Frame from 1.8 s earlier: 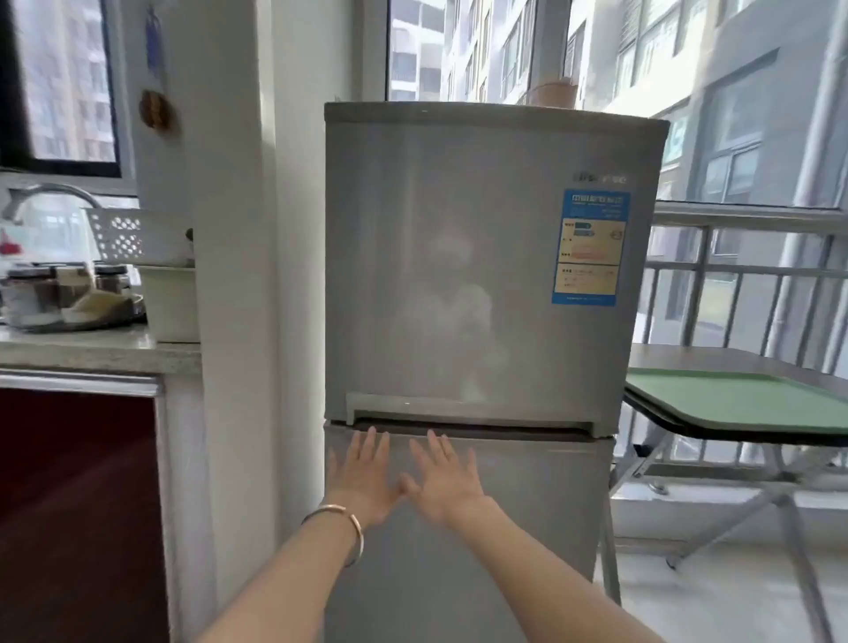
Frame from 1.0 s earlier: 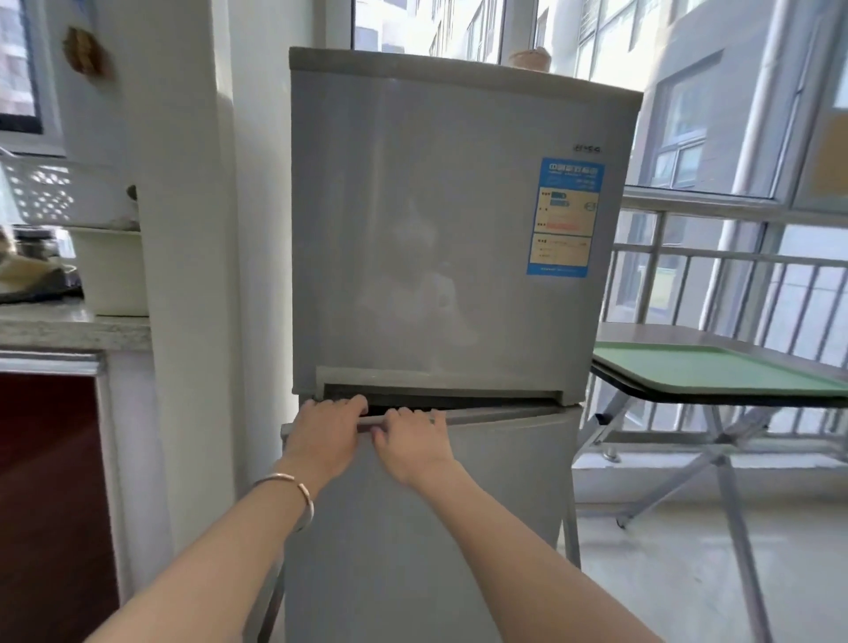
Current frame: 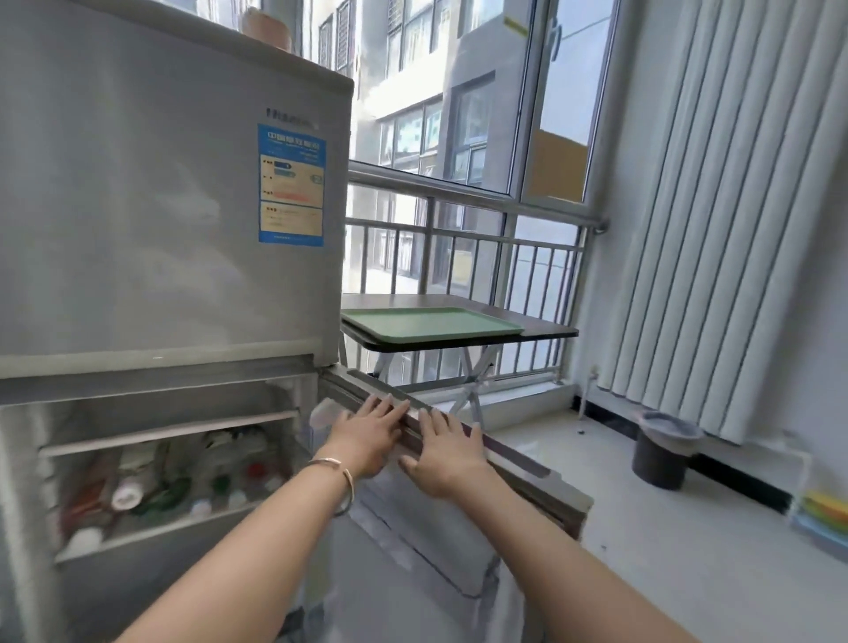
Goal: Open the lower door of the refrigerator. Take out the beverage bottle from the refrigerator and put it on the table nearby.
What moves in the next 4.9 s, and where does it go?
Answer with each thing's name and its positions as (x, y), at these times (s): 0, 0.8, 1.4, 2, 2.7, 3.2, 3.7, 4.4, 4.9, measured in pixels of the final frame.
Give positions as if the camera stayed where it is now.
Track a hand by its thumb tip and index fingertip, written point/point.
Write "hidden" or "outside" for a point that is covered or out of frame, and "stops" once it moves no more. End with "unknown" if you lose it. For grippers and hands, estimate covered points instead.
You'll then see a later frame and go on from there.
grey lower refrigerator door: (431, 537) (472, 519) stops
red-capped water bottle with red label: hidden hidden (235, 437) (250, 444) (241, 458) (256, 420) (353, 289) (371, 260) (367, 266)
left hand: (396, 431)/(406, 397) (322, 426)/(316, 390) (235, 456)/(234, 427) (235, 472)/(233, 449) (232, 477)/(231, 432) (267, 428)/(262, 401) (363, 284)/(350, 268) (370, 268)/(354, 277) (382, 273)/(363, 278)
right hand: (401, 452)/(423, 405) (326, 436)/(330, 395) (225, 484)/(238, 439) (250, 493)/(247, 466) (257, 453)/(243, 437) (268, 387)/(270, 353) (347, 348)/(349, 326) (368, 297)/(368, 294) (363, 299)/(371, 294)

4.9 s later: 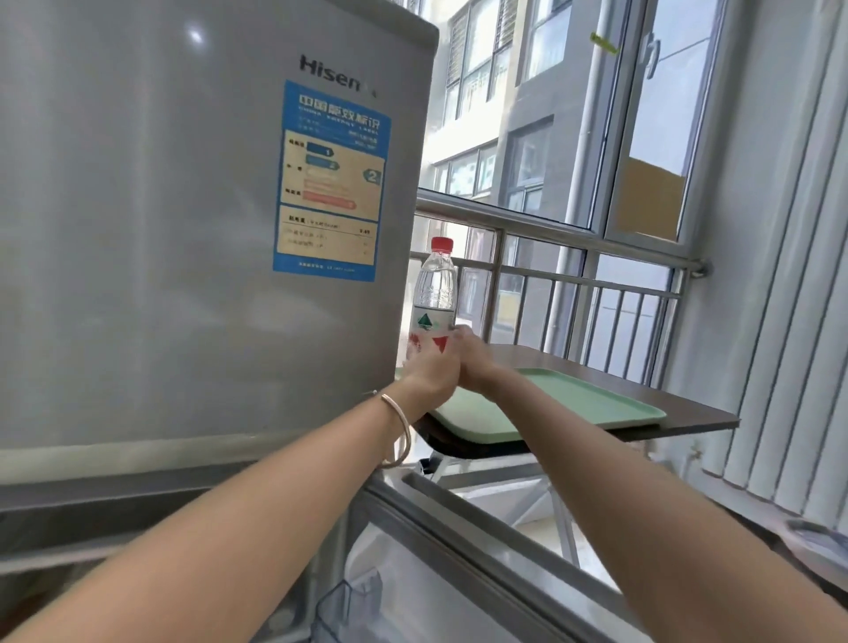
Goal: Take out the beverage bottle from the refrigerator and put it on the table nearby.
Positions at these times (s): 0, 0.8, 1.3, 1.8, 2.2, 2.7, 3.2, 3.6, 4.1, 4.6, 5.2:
green-capped water bottle with green label: (176, 573) (176, 573) (205, 580) (213, 598) (273, 604) (522, 290) (484, 310) (474, 315) (476, 321) stops
green-capped clear bottle without label: (102, 609) (102, 609) (102, 609) (102, 609) (102, 609) (102, 609) (102, 609) (102, 609) (102, 609) (102, 609) (139, 608)
left hand: (457, 324)/(425, 328) (203, 613)/(200, 569) outside/(192, 596) outside/(197, 564) (309, 564)/(295, 506) (480, 311)/(452, 307) (490, 355)/(484, 337) (486, 360)/(480, 346) (348, 492)/(365, 420) outside/(137, 595) outside/(103, 590)
right hand: (424, 359)/(435, 351) outside/(205, 641) outside/(204, 626) (201, 614)/(199, 566) (277, 610)/(322, 494) (464, 374)/(517, 343) (466, 361)/(476, 351) (478, 359)/(488, 350) (361, 469)/(363, 458) outside/(166, 616) (176, 634)/(155, 594)

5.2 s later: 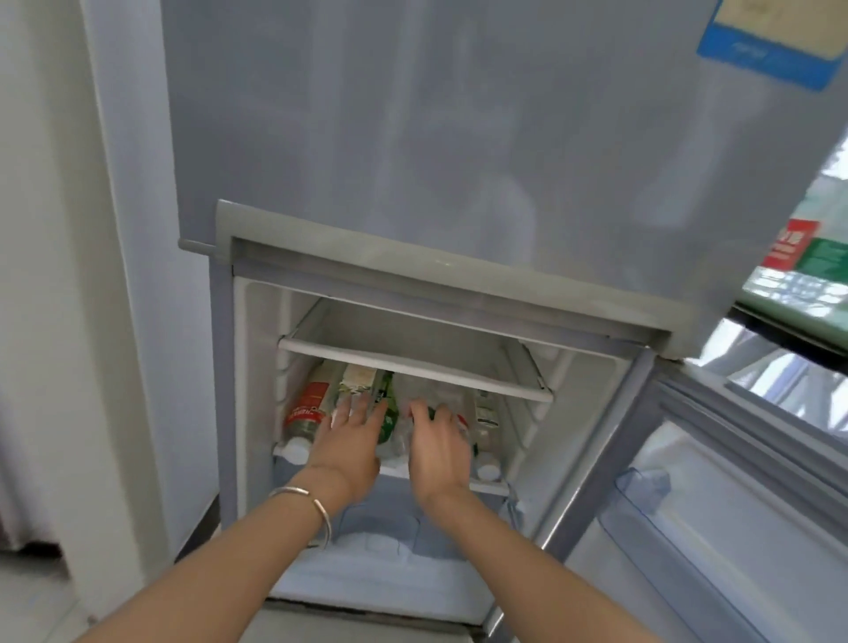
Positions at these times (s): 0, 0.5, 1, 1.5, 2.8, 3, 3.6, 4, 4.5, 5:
green-capped clear bottle without label: (424, 414) (492, 497) (814, 290) outside outside stops
small white-capped bottle with pale label: (355, 388) (355, 388) hidden hidden hidden hidden (360, 385) (356, 390) (367, 438) (630, 392)
left hand: (374, 455)/(382, 391) (527, 493)/(515, 418) outside/(841, 132) outside (777, 320)/(787, 350) (543, 398)/(548, 425) (359, 431)/(344, 377) (350, 421)/(335, 389) (384, 376)/(358, 379) (725, 239)/(649, 256)
right hand: (430, 445)/(415, 408) (502, 462)/(502, 403) (712, 456)/(728, 349) outside (758, 353)/(747, 360) (529, 436)/(532, 435) (385, 454)/(375, 388) (384, 451)/(380, 382) (366, 498)/(398, 420) (555, 402)/(658, 373)

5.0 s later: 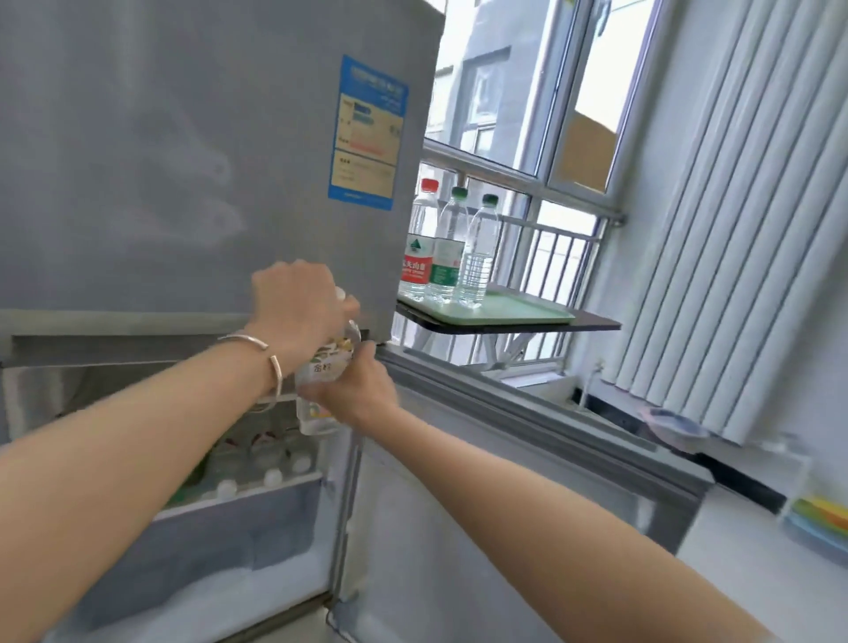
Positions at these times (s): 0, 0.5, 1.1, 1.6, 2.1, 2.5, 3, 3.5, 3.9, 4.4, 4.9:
small white-capped bottle with pale label: (327, 369) (500, 247) (515, 267) (505, 255) stops
large grape green tea bottle with white cap: hidden hidden hidden hidden hidden hidden (117, 458) (111, 478) (99, 475) (181, 470) (374, 303)
left hand: (345, 294)/(318, 306) (488, 217)/(487, 229) (515, 258)/(502, 273) (516, 249)/(505, 266) (452, 259)/(441, 280) (327, 354)/(313, 388) (132, 482)/(121, 486) (146, 504)/(115, 520) (89, 469)/(73, 492) (190, 376)/(160, 400) (389, 186)/(376, 209)
right hand: (297, 385)/(351, 356) (469, 260)/(515, 245) (499, 276)/(523, 268) (487, 278)/(521, 260) (446, 302)/(454, 299) (305, 410)/(300, 410) (154, 512)/(151, 485) (163, 511)/(152, 463) (192, 511)/(187, 464) (165, 533)/(203, 448) (358, 350)/(367, 320)

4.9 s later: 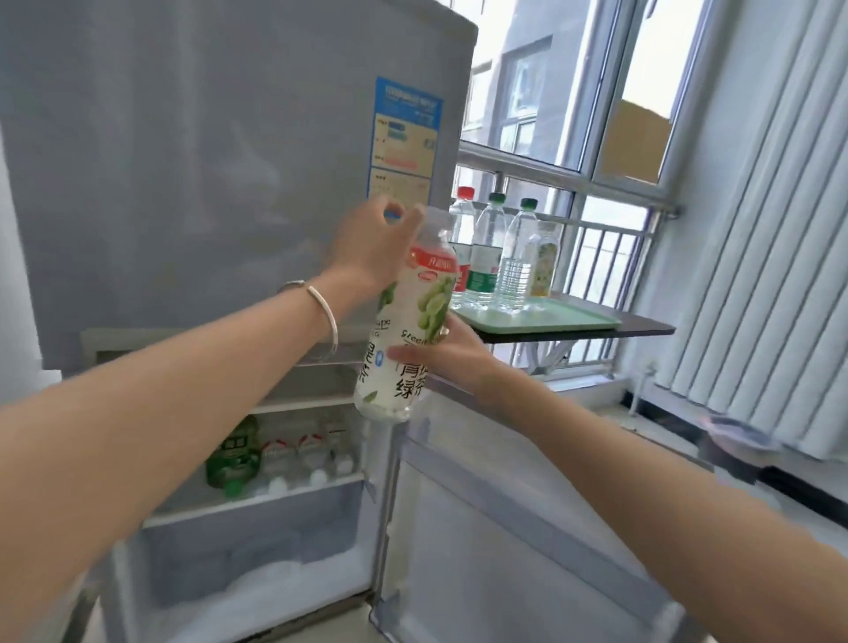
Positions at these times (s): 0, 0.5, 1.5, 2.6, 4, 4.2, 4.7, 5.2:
large grape green tea bottle with white cap: (409, 318) (503, 237) (482, 252) stops
bright green plum drink bottle: (235, 455) hidden hidden (235, 448) (467, 300) (526, 253) (534, 267) (526, 264)
left hand: (423, 204)/(411, 225) (508, 242)/(491, 233) (424, 352)/(418, 315) (233, 481)/(214, 476) (449, 262)/(447, 246) (518, 252)/(511, 222) (550, 279)/(534, 261) (540, 287)/(525, 275)
right hand: (395, 363)/(404, 332) (481, 260)/(506, 248) (408, 354)/(408, 331) (253, 514)/(234, 466) (449, 264)/(495, 251) (510, 218)/(554, 203) (519, 240)/(558, 232) (521, 241)/(561, 232)

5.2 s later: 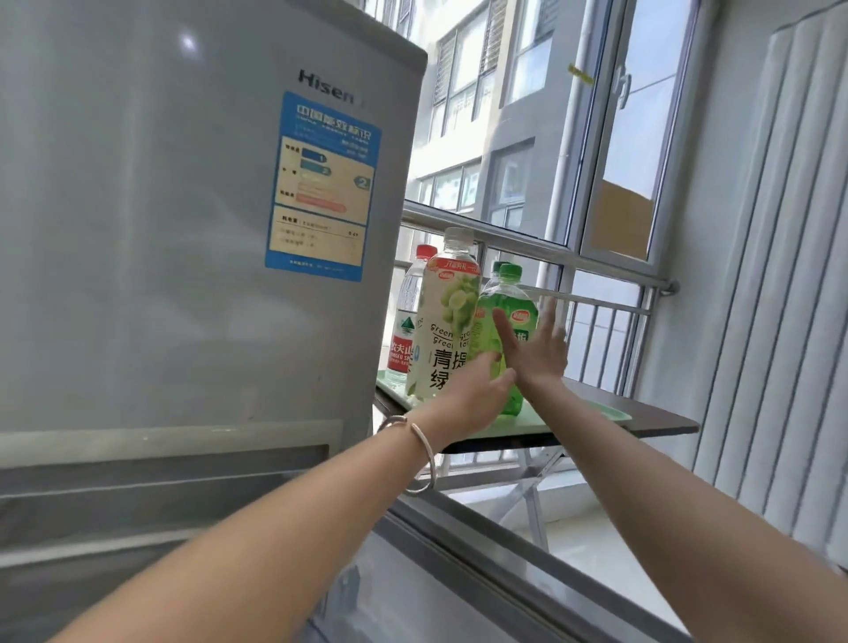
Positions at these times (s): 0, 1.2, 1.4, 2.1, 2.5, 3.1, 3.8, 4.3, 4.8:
white-capped clear bottle with red motif: hidden (146, 614) (148, 617) (150, 591) (220, 556) (538, 319) (550, 326) stops
left hand: (516, 372)/(498, 354) outside/(142, 612) outside/(118, 631) (138, 634)/(133, 568) (249, 533)/(205, 492) (556, 339)/(518, 309) (589, 369)/(573, 379) (551, 378)/(526, 361) (211, 566)/(211, 551)
right hand: (491, 309)/(544, 300) outside/(143, 634) outside (120, 599)/(127, 553) (220, 575)/(271, 463) (502, 382)/(550, 364) (556, 373)/(555, 367) (502, 379)/(501, 384) (173, 624)/(166, 609)

